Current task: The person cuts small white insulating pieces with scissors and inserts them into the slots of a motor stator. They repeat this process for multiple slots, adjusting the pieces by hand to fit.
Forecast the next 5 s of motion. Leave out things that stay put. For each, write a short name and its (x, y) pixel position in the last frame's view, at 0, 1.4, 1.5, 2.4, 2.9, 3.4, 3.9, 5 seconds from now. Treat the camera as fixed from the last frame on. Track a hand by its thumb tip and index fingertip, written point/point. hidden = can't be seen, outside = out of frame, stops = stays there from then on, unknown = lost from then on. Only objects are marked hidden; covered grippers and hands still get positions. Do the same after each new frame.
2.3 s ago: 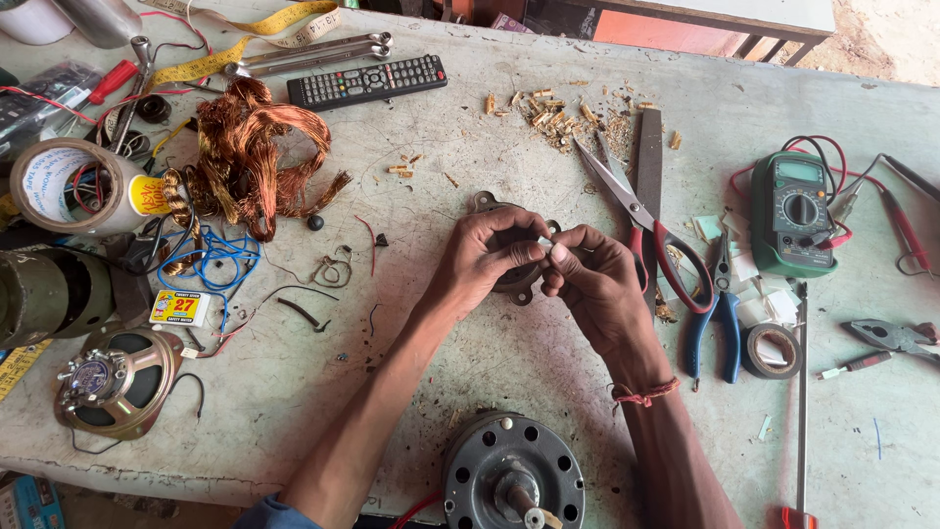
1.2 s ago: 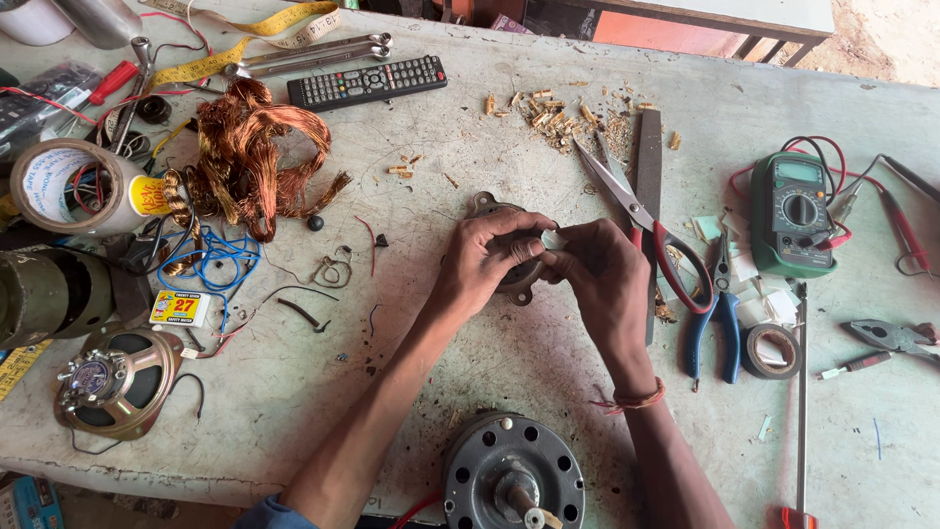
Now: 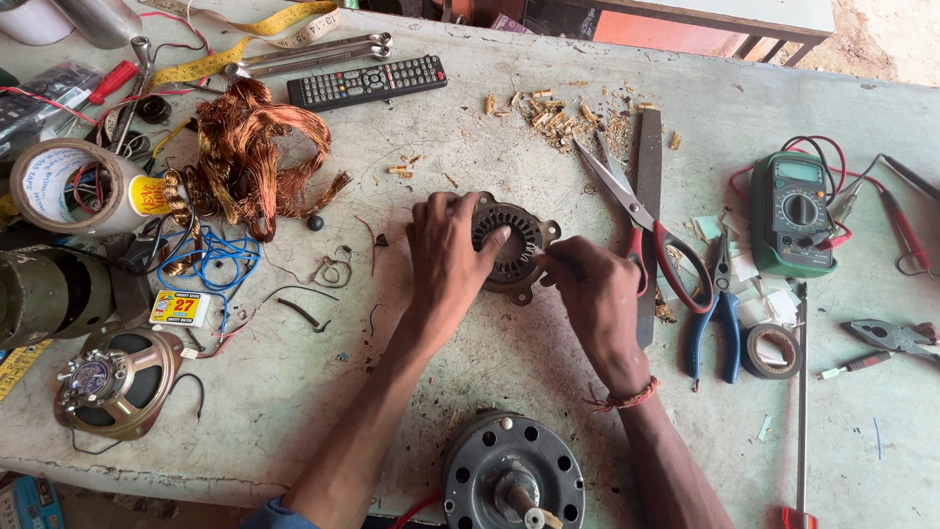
round slotted metal motor stator: (505, 245) (511, 226) (506, 222) (488, 230) stops
red-handled scissors: (640, 216) (640, 216) (640, 216) (640, 216) (637, 213) (632, 194) (535, 235) (538, 240)
small white insulating piece: (535, 253) (530, 257) (531, 256) (508, 225) (496, 207) (494, 203) (482, 198) (478, 196)
left hand: (505, 234)/(470, 199) (510, 227)/(480, 182) (505, 218)/(467, 176) (544, 237)/(535, 232) (502, 207)/(506, 198) (500, 208)/(493, 195) (484, 206)/(472, 179) (491, 205)/(479, 188)
right hand: (541, 256)/(546, 251) (536, 259)/(545, 253) (530, 264)/(543, 253) (536, 258)/(554, 222) (624, 266)/(652, 232) (608, 268)/(660, 203) (516, 296)/(555, 238) (529, 311)/(556, 232)

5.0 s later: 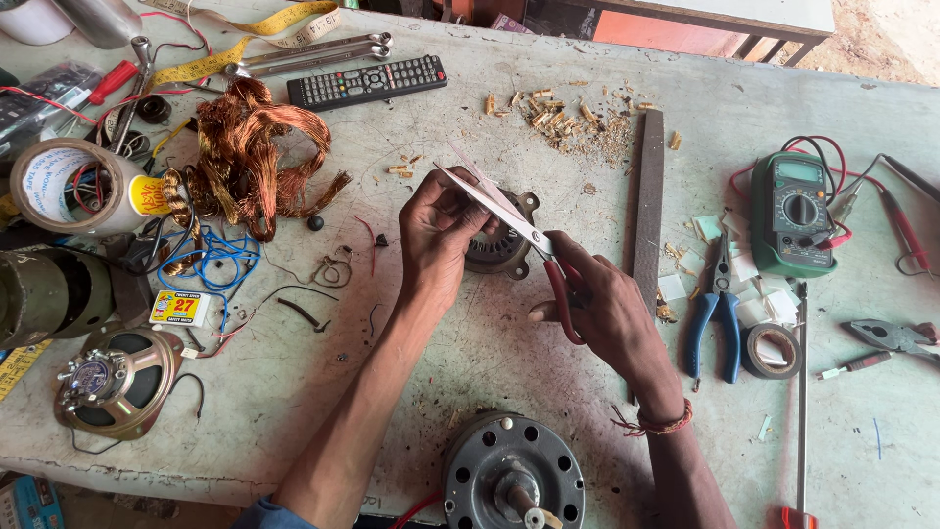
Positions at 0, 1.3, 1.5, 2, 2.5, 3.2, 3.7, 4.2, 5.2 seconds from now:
red-handled scissors: (538, 240) (546, 238) (544, 237) (542, 237) (594, 216) (604, 225) stops
small white insulating piece: (477, 195) (477, 194) (480, 194) (474, 193) (480, 194) (530, 226) (545, 241) (546, 243) (528, 245)
left hand: (490, 205)/(479, 187) (484, 202)/(479, 189) (489, 205)/(484, 191) (485, 205)/(480, 186) (473, 196)/(485, 176) (519, 219)/(529, 214) (534, 243)/(543, 231) (541, 249)/(544, 245) (524, 225)/(519, 207)
right hand: (529, 311)/(556, 232) (544, 298)/(560, 230) (540, 305)/(560, 230) (539, 304)/(557, 233) (604, 255)/(621, 212) (579, 254)/(580, 220) (554, 241)/(561, 235) (566, 248)/(564, 247) (535, 256)/(534, 246)

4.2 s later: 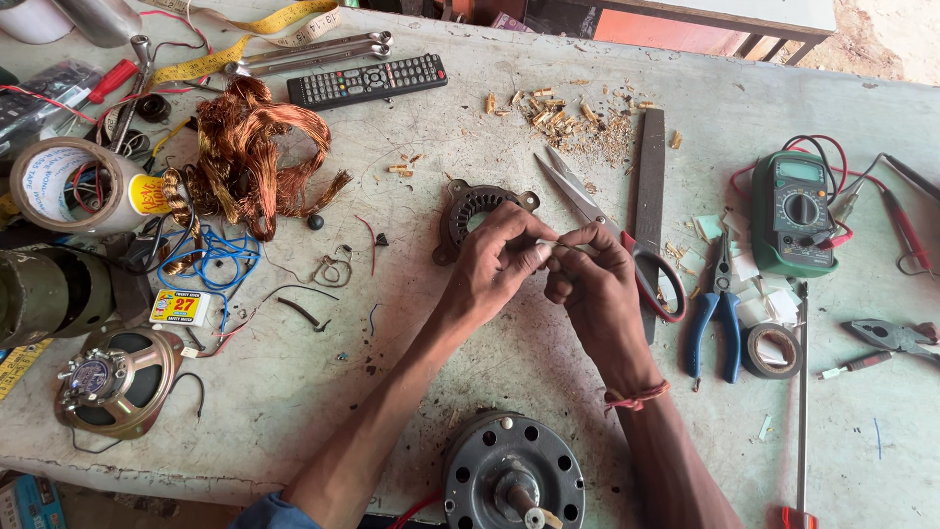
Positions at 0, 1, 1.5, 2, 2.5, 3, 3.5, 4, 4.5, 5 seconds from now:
round slotted metal motor stator: (485, 226) (485, 226) (490, 223) (493, 220) (490, 228) (495, 227) (507, 226) stops
small white insulating piece: (548, 244) (529, 245) (527, 247) (519, 251) (516, 253) (523, 252) (532, 253) (532, 251) (529, 259) (529, 260)
left hand: (543, 250)/(546, 246) (525, 225)/(521, 208) (499, 219)/(486, 193) (499, 219)/(478, 186) (471, 218)/(437, 180) (483, 221)/(452, 173) (496, 234)/(470, 177) stops
right hand: (567, 249)/(566, 248) (536, 256)/(535, 247) (532, 262)/(535, 245) (525, 263)/(528, 249) (525, 263)/(529, 256) (531, 258)/(535, 253) (539, 261)/(542, 255) (525, 274)/(539, 244) (533, 259)/(540, 240) (537, 257)/(537, 247)

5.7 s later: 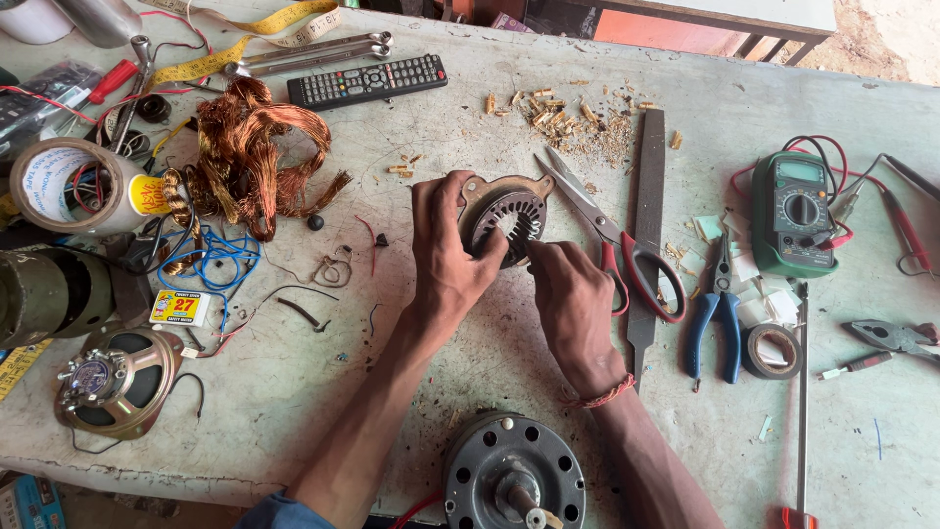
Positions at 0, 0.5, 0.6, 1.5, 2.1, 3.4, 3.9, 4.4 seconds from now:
round slotted metal motor stator: (504, 222) (511, 228) (512, 228) (507, 229) (548, 260) (502, 236) stops
left hand: (491, 229)/(465, 170) (499, 233)/(473, 178) (497, 233)/(473, 178) (491, 233)/(465, 185) (539, 311)/(524, 230) (491, 231)/(494, 222) stops
right hand: (531, 259)/(532, 246) (521, 259)/(538, 230) (525, 259)/(545, 238) (525, 259)/(533, 226) (541, 250)/(559, 215) (526, 257)/(551, 225) (531, 261)/(540, 223) (530, 265)/(532, 233)

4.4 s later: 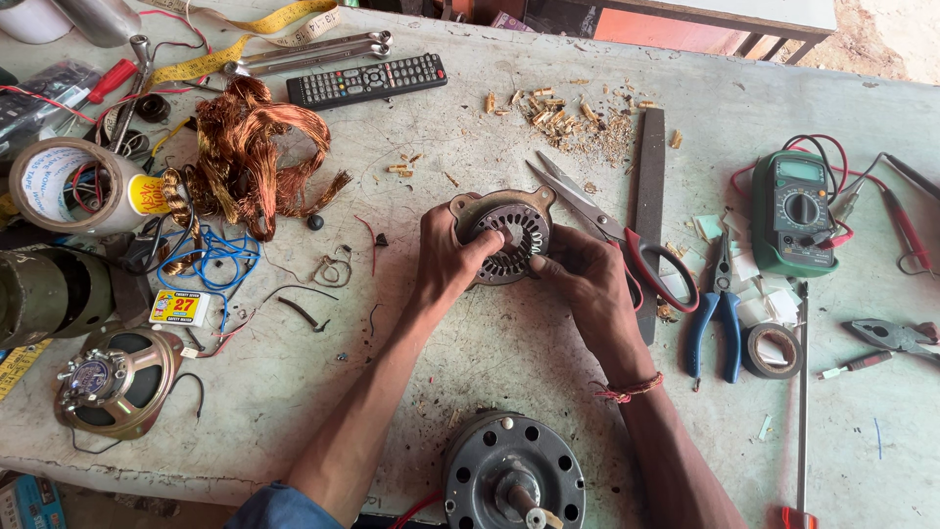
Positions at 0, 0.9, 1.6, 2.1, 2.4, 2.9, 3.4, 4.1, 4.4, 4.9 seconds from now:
round slotted metal motor stator: (504, 237) (504, 237) (529, 254) (540, 264) (539, 266) (508, 238) (501, 236) (534, 269) (544, 263) (540, 259)
left hand: (495, 234)/(500, 223) (496, 231)/(501, 222) (520, 285)/(500, 239) (513, 291)/(521, 247) (520, 293)/(523, 252) (500, 235)/(511, 216) (499, 229)/(505, 219) (534, 279)/(511, 264) (526, 259)/(517, 247) (532, 259)/(516, 249)
right hand: (530, 264)/(531, 232) (530, 264)/(533, 235) (562, 243)/(578, 225) (560, 259)/(585, 237) (561, 256)/(582, 236) (535, 266)/(564, 215) (524, 261)/(547, 218) (544, 265)/(547, 232) (571, 244)/(576, 225) (568, 247)/(572, 220)

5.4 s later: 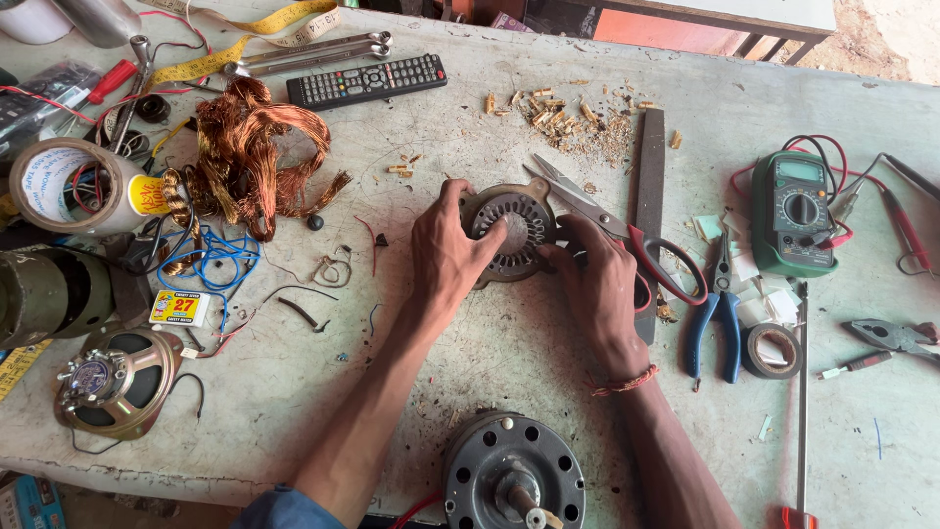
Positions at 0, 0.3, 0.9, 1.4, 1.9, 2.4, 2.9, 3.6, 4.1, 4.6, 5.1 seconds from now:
small white insulating piece: hidden hidden hidden hidden hidden (550, 240) (546, 238) (546, 249) (546, 245) (479, 210) (471, 190)
left hand: (505, 219)/(467, 189) (493, 220)/(464, 207) (485, 210)/(472, 191) (486, 214)/(477, 198) (554, 265)/(556, 222) (539, 239)/(547, 257) (538, 234)/(543, 221) (540, 246)/(539, 240) (543, 248)/(545, 238) (476, 200)/(486, 193) (473, 195)/(470, 178)
right hand: (544, 248)/(560, 222) (605, 225)/(613, 205) (713, 235)/(709, 225) (718, 224)/(720, 228) (574, 229)/(574, 226) (542, 249)/(547, 234) (556, 243)/(561, 225) (554, 251)/(557, 247) (559, 248)/(562, 246) (614, 255)/(627, 228) (636, 291)/(638, 228)

